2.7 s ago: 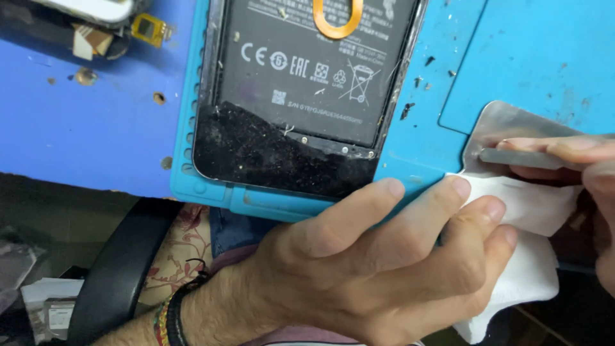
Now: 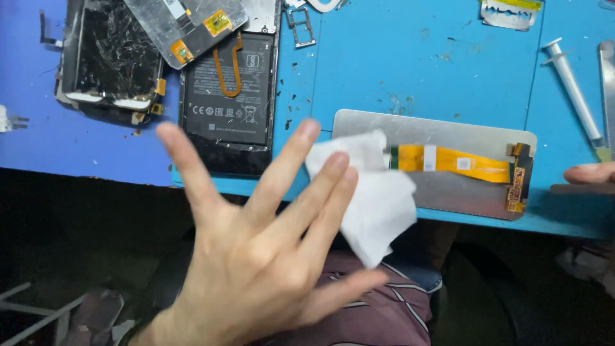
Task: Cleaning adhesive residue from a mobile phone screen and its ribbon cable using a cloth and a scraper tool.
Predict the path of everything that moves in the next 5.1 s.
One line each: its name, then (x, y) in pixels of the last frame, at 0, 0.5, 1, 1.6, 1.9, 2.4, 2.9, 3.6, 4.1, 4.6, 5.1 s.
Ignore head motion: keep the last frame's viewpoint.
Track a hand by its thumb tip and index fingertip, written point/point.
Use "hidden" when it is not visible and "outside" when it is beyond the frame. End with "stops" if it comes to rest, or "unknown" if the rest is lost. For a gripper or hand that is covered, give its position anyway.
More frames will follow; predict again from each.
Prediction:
white cleaning cloth: (372, 195) (351, 209) (378, 307) (391, 341) (384, 317) (359, 257) (332, 230) stops
flat metal scraper tool: hidden hidden (566, 129) (566, 129) outside (464, 261) (320, 211) (348, 205) (341, 208) (358, 206) (343, 210)
left hand: (401, 274)/(352, 167) (315, 198)/(328, 171) (375, 316)/(381, 327) (372, 313)/(355, 329) (372, 278)/(375, 288) (346, 235)/(377, 219) (349, 209)/(371, 214) (360, 213)/(367, 214) stops

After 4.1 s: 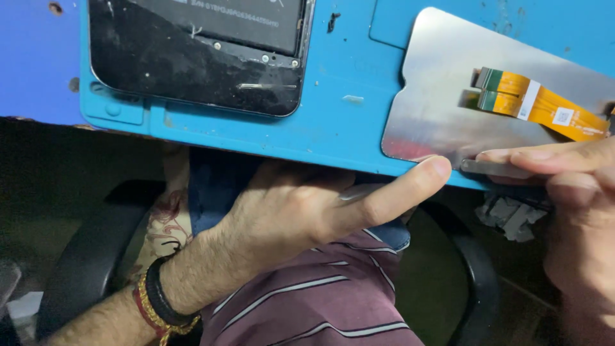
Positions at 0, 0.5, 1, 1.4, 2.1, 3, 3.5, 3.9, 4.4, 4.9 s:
white cleaning cloth: (357, 192) (360, 193) (356, 197) (358, 196) (359, 193) (359, 195) (389, 220) (455, 284) (507, 336) outside
flat metal scraper tool: (519, 171) (527, 168) (529, 174) (526, 172) (541, 151) (531, 148) (587, 131) outside outside outside
left hand: (389, 177)/(433, 177) (390, 173)/(437, 175) (386, 172)/(438, 179) (393, 175)/(438, 177) (388, 177)/(437, 177) (388, 177)/(439, 179) (364, 194)/(438, 191) (426, 273)/(433, 258) outside outside
right hand: (577, 172)/(529, 162) (580, 169)/(534, 161) (565, 160)/(524, 160) (574, 164)/(521, 162) (603, 148)/(546, 140) (592, 144)/(539, 132) unknown

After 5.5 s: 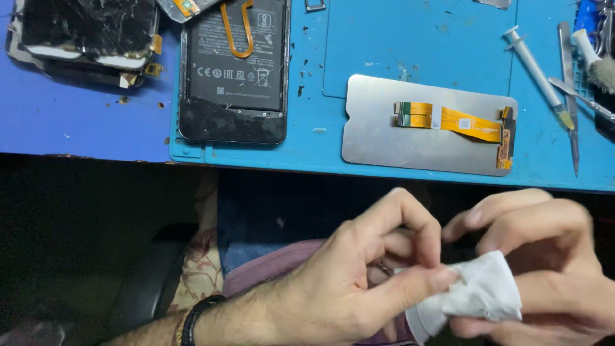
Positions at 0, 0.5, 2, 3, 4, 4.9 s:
white cleaning cloth: (469, 293) (500, 179) (356, 134) (358, 109) (369, 86) (444, 122)
left hand: (453, 278)/(428, 255) (369, 181)/(379, 171) (333, 180)/(345, 184) (343, 181)/(354, 184) (334, 188)/(346, 192) (348, 177)/(357, 179)
right hand: (454, 326)/(468, 302) (510, 200)/(509, 180) (383, 175)/(358, 142) (383, 154)/(359, 126) (371, 147)/(361, 133) (460, 157)/(435, 132)

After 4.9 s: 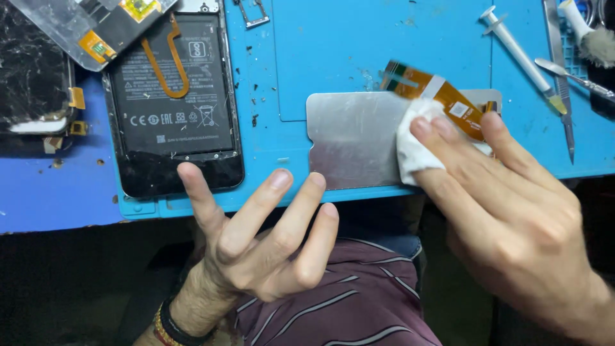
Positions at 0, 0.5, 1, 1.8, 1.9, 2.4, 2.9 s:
white cleaning cloth: (418, 142) (443, 127) (420, 129) (438, 116) (406, 139) (342, 184) (453, 182)
left hand: (319, 216)/(329, 217) (338, 198)/(343, 198) (336, 191)/(342, 189) (336, 192)/(345, 186) (336, 195)/(345, 187) (302, 231)/(327, 255) (336, 213)/(337, 215)
right hand: (439, 184)/(410, 152) (435, 174)/(413, 147) (428, 161)/(404, 144) (450, 161)/(422, 126) (423, 180)/(400, 153) (353, 216)/(344, 196) (454, 231)/(435, 222)

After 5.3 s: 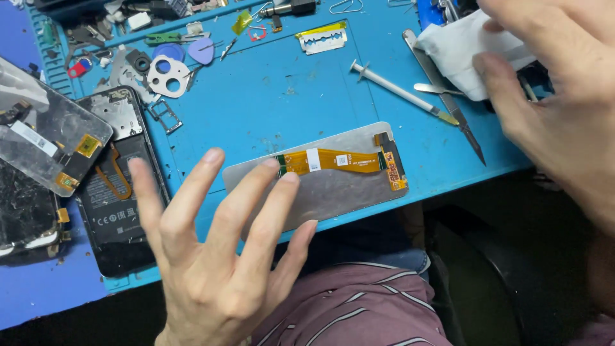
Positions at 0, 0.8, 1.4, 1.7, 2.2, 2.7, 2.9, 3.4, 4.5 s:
white cleaning cloth: (469, 53) outside outside outside outside outside outside hidden hidden
silver-backed phone screen with orange ribbon cable: (317, 177) (317, 177) (317, 177) (317, 177) (317, 177) (317, 184) (323, 180) (343, 184) (344, 191)
left hand: (315, 217)/(293, 180) (293, 255)/(285, 229) (273, 265)/(254, 221) (280, 263)/(256, 225) (282, 267)/(268, 222) (318, 275)/(291, 205) (324, 240)/(306, 196) (370, 177)/(369, 164) (371, 178)/(373, 172)
right hand: (494, 42)/outside outside (316, 190)/(303, 136) (322, 185)/(300, 150) (338, 179)/(316, 159) (379, 175)/(359, 134) (403, 149)/(414, 142) (449, 137)/(456, 150) (485, 119)/(497, 130)

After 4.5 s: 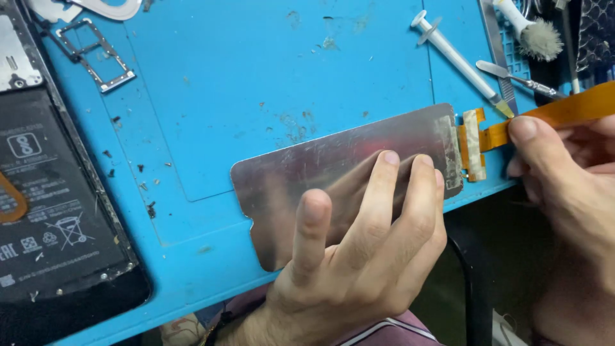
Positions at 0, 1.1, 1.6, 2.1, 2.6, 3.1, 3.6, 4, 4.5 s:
flat metal scraper tool: (530, 85) (530, 85) (530, 85) (515, 70) (548, 138) (523, 193) (513, 195) stops
left hand: (440, 191)/(434, 180) (496, 180)/(506, 165) (501, 182)/(511, 167) (494, 193)/(504, 171) (482, 176)/(487, 168) (496, 165)/(490, 153) (493, 172)/(496, 156) (498, 169)/(490, 158) (497, 169)/(497, 164)
right hand: (521, 115)/(524, 127) outside/(613, 93) (522, 48)/(553, 36) (542, 64)/(563, 79) (603, 175)/(553, 125) (543, 188)/(519, 186) (530, 218)/(551, 187) (527, 200)/(553, 189) (523, 199)/(535, 193)

